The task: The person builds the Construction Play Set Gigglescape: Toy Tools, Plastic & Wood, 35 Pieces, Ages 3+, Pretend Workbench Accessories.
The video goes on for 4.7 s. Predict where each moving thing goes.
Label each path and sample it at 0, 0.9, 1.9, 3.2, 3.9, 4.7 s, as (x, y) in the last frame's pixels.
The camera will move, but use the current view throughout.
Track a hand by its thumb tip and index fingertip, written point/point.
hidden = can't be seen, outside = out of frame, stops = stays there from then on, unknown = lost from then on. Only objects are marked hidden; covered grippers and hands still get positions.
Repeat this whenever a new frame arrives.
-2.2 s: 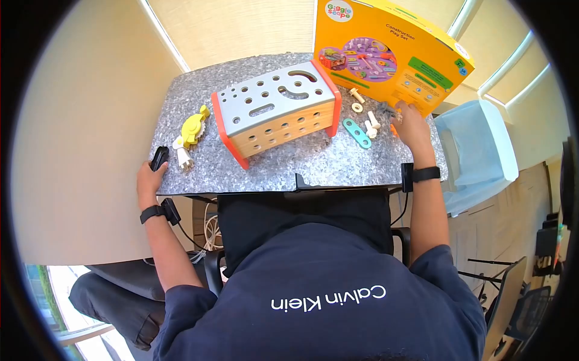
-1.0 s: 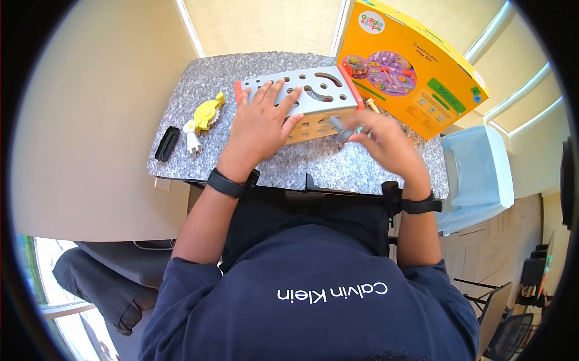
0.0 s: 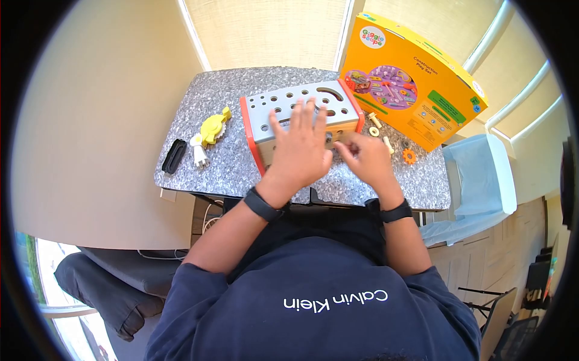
wooden toy workbench with red ends: (301, 122) (296, 120) (316, 138) stops
gray toy bolt: (329, 137) hidden (291, 115) (288, 114) hidden hidden
gray toy nut: (405, 143) (405, 132) hidden (297, 115) hidden hidden
left hand: (322, 144)/(320, 104) (316, 134)/(332, 106) (285, 118)/(287, 89) (274, 93)/(293, 94) (272, 90)/(294, 93) (265, 88)/(290, 89)
right hand: (339, 141)/(349, 143) (405, 132)/(404, 125) (327, 141)/(322, 129) (302, 102)/(298, 106) (298, 99)/(297, 118) (292, 108)/(292, 110)

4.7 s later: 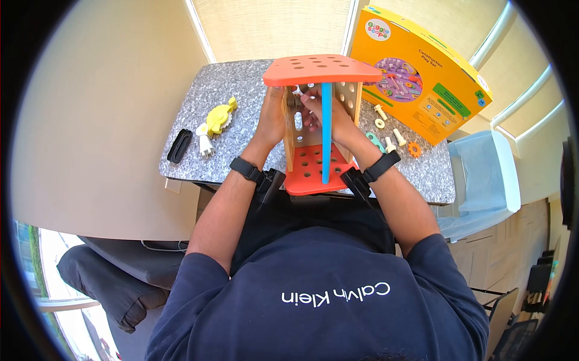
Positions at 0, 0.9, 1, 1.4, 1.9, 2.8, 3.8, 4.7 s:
left hand: (273, 76)/(297, 78) (278, 80)/(300, 81) (278, 81)/(303, 83) (279, 80)/(302, 87) (278, 80)/(307, 91) (280, 81)/(307, 85) (283, 87)/(304, 89) (282, 87)/(301, 88)

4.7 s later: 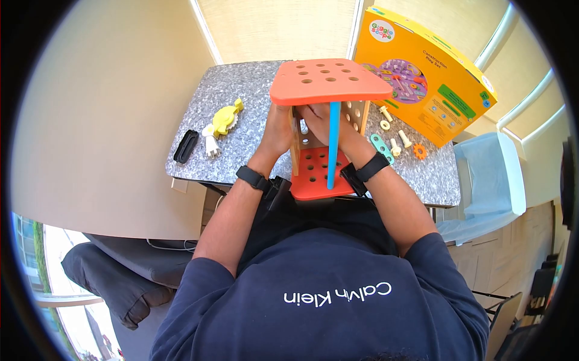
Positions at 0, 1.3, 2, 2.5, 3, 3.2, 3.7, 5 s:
wooden toy workbench with red ends: (327, 129) (327, 128) (290, 89) (292, 106) (310, 103) (311, 109) stops
gray toy bolt: hidden hidden (310, 99) (322, 109) (332, 117) stops
white toy bolt: (404, 139) (404, 139) (404, 139) (404, 139) (403, 138) (403, 138) hidden (427, 144)
left hand: (287, 89)/(305, 90) (284, 94)/(304, 92) (321, 99)/(295, 51) (338, 123)/(336, 85) (335, 121)/(338, 85) (305, 96)/(287, 70) (301, 90)/(280, 74) (312, 107)/(289, 79)
right hand: (298, 100)/(295, 98) (294, 107)/(290, 102) (345, 122)/(337, 121) (344, 131)/(341, 131) (378, 128)/(382, 118) (405, 128)/(412, 121) (420, 131)/(424, 125) (413, 145)/(424, 139)

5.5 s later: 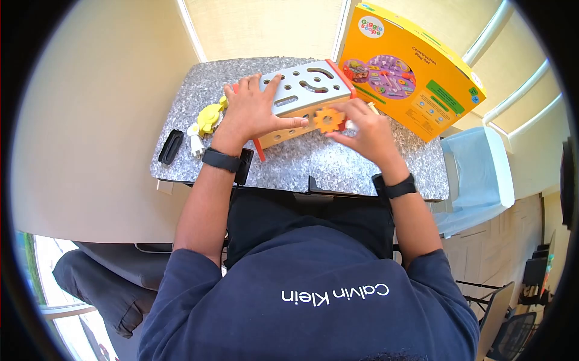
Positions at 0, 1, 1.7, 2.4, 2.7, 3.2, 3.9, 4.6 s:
orange toy gear: (329, 120) (291, 119) (290, 120) (290, 120) (291, 120) stops
white toy bolt: (349, 125) (319, 121) (306, 131) (304, 133) (303, 134) (298, 132) (294, 129) (293, 127)
left hand: (303, 124)/(275, 75) (291, 127)/(275, 75) (288, 126)/(276, 74) (294, 127)/(275, 75) unknown
right hand: (333, 130)/(338, 104) (320, 130)/(316, 108) (308, 141)/(306, 132) (303, 146)/(304, 131) (303, 145)/(304, 131) (292, 141)/(300, 128) (288, 136)/(295, 99) (291, 131)/(294, 100)

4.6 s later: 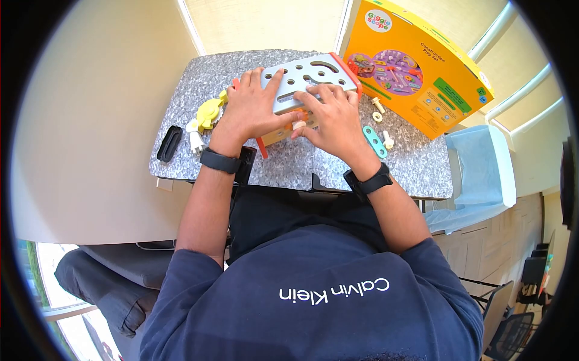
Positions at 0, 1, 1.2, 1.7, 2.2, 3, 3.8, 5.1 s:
wooden toy workbench with red ends: (299, 99) (304, 100) (305, 100) (300, 100) (300, 100) (301, 103) (300, 90) (282, 99)
gray toy bolt: (327, 110) (327, 110) (327, 110) (327, 110) (329, 110) (331, 111) (314, 101) (258, 117)
orange toy gear: (301, 116) (301, 120) (301, 120) (301, 120) (301, 120) (304, 123) (287, 125) (261, 133)
white toy bolt: (299, 125) (302, 125) (302, 125) (302, 125) (305, 126) (308, 127) (287, 129) (257, 138)
white toy bolt: (388, 140) (389, 140) (387, 141) (357, 87) (269, 81) (237, 103) hidden hidden
left hand: (299, 115)/(279, 69) (269, 89)/(272, 73) (263, 81)/(271, 74) (299, 106)/(295, 79) (268, 89)/(278, 78) (245, 108)/(247, 111) (234, 104)/(257, 102) (253, 103)/(256, 104)
right hand: (295, 128)/(298, 96) (389, 142)/(387, 131) (385, 144)/(384, 137) (358, 106)/(360, 93) (302, 115)/(303, 94) (358, 116)/(357, 94) (368, 91)/(366, 68) (377, 123)/(373, 111)

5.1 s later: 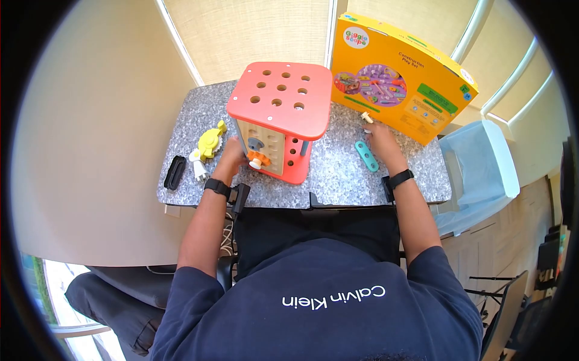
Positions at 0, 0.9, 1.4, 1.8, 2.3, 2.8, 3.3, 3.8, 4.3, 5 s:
wooden toy workbench with red ends: (276, 125) (272, 125) (289, 119) (297, 117) (301, 118) (300, 119) (301, 119) (303, 120) stops
white toy nut: (367, 130) (359, 129) (330, 130) (302, 131) hidden hidden hidden hidden hidden hidden
left hand: (249, 130)/(252, 131) (276, 134)/(218, 99) (278, 104)/(247, 66) (285, 91)/(262, 58) (291, 95)/(281, 70) (289, 95)/(277, 68) (291, 97)/(277, 68) (298, 103)/(277, 67) (301, 102)/(267, 63) (302, 103)/(267, 62)
right hand: (368, 136)/(363, 126) (357, 131)/(360, 125) (327, 138)/(325, 129) (308, 133)/(304, 126) (299, 127)/(302, 125) (299, 128)/(302, 126) (298, 128)/(298, 121) (298, 128)/(301, 114) (301, 127)/(303, 118) (304, 128)/(303, 116)

